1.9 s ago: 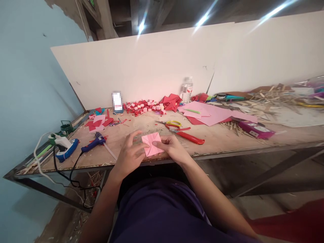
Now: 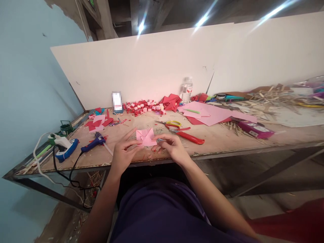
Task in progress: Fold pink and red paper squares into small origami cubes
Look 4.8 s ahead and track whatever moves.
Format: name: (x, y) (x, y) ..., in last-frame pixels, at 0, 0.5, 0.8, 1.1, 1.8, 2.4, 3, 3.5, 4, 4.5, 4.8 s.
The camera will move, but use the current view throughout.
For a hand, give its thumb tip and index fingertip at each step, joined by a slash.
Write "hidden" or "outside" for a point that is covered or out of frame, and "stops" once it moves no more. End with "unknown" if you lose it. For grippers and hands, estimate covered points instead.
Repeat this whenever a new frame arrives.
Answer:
folded pink origami paper: (146, 138) (150, 139) (151, 141) (151, 141) (151, 141) (152, 140) (151, 140) (148, 141) stops
left hand: (143, 145)/(142, 143) (146, 149)/(151, 150) (148, 151)/(152, 152) (148, 152)/(152, 153) (150, 152)/(153, 146) (147, 151)/(152, 150) (147, 151)/(150, 142) (139, 148)/(145, 143) (140, 146)/(142, 144) (143, 149)/(142, 141) (143, 148)/(144, 144)
right hand: (156, 142)/(150, 140) (150, 141)/(153, 140) (151, 141)/(153, 142) (152, 141)/(152, 143) (152, 141)/(151, 142) (155, 140)/(160, 138) (158, 141)/(153, 141) (156, 145)/(150, 141) (153, 146)/(149, 144) (153, 145)/(152, 145) (153, 146)/(152, 146)

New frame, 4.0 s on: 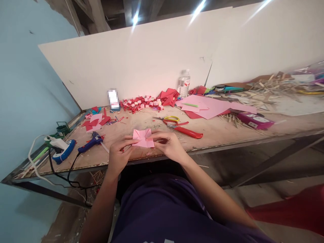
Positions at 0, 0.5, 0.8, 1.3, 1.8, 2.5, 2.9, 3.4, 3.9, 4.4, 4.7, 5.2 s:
right hand: (150, 143)/(146, 141) (149, 142)/(149, 142) (150, 143)/(149, 143) (147, 146)/(148, 144) (148, 147)/(147, 142) (148, 145)/(150, 145) (148, 143)/(150, 145) (148, 145)/(150, 133) (146, 143)/(148, 146) (148, 144)/(152, 138) (147, 144)/(150, 140) (145, 143)/(150, 143)

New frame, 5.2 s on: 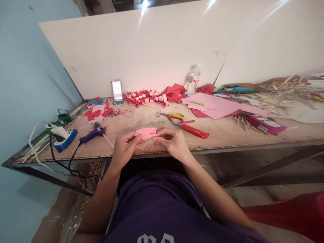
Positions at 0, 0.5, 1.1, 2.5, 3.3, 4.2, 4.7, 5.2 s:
folded pink origami paper: (146, 133) (148, 134) (149, 134) (151, 135) (151, 134) (154, 138) (150, 142) (151, 140)
left hand: (142, 135)/(144, 141) (144, 137)/(145, 143) (147, 138)/(148, 139) (148, 139)/(146, 146) (145, 136)/(146, 137) (148, 140)/(149, 142) (145, 138)/(147, 140) (148, 141)/(148, 128)
right hand: (151, 139)/(155, 139) (150, 140)/(151, 142) (149, 141)/(149, 144) (149, 142)/(153, 150) (151, 137)/(152, 144) (153, 133)/(164, 144) (150, 140)/(158, 148) (151, 138)/(158, 145)

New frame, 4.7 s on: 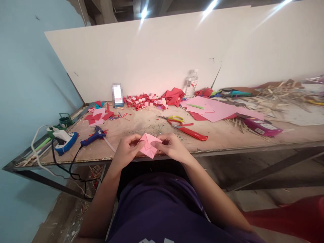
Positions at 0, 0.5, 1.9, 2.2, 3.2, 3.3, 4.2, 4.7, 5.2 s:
folded pink origami paper: (150, 144) (151, 143) (155, 139) (155, 140) (148, 132) (147, 132) (148, 134) stops
left hand: (145, 141)/(147, 143) (148, 144)/(148, 131) (150, 148)/(152, 147) (151, 147)/(152, 145) (142, 137)/(141, 139) (142, 138)/(140, 140) (144, 137)/(140, 128) (144, 139)/(138, 139) (143, 138)/(139, 139)
right hand: (150, 143)/(157, 150) (151, 141)/(158, 148) (155, 136)/(156, 142) (155, 137)/(158, 144) (155, 142)/(156, 141) (155, 141)/(157, 142) (153, 141)/(155, 139) (155, 139)/(156, 138) (155, 141)/(158, 139)

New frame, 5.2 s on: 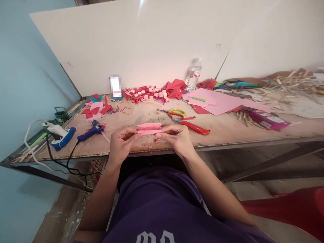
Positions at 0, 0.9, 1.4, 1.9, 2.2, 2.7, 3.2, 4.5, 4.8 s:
folded pink origami paper: (149, 128) (148, 131) (148, 133) (148, 134) (148, 134) (148, 135) (147, 134) stops
left hand: (142, 133)/(138, 134) (141, 131)/(136, 133) (144, 134)/(141, 133) (147, 135)/(147, 138) (145, 135)/(146, 140) (148, 137)/(144, 143) (145, 135)/(143, 142) (143, 133)/(143, 138) (142, 132)/(143, 137)
right hand: (155, 136)/(157, 134) (153, 135)/(157, 133) (151, 136)/(150, 133) (151, 135)/(151, 137) (151, 134)/(151, 137) (150, 136)/(151, 139) (150, 136)/(150, 142) (148, 136)/(153, 138) (150, 135)/(152, 137)

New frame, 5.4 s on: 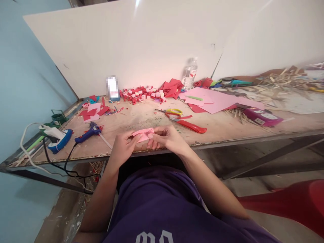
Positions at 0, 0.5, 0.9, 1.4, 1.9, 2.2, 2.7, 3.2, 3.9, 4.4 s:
folded pink origami paper: (143, 134) (150, 132) (149, 132) (148, 131) (146, 135) (146, 135) (148, 132) (147, 133) (148, 131) (145, 129)
right hand: (147, 137)/(149, 143) (149, 133)/(151, 140) (148, 132)/(150, 141) (147, 133)/(150, 141) (145, 139)/(146, 142) (145, 139)/(147, 144) (147, 137)/(149, 145) (146, 137)/(148, 143) (149, 135)/(152, 143) (151, 131)/(154, 141)

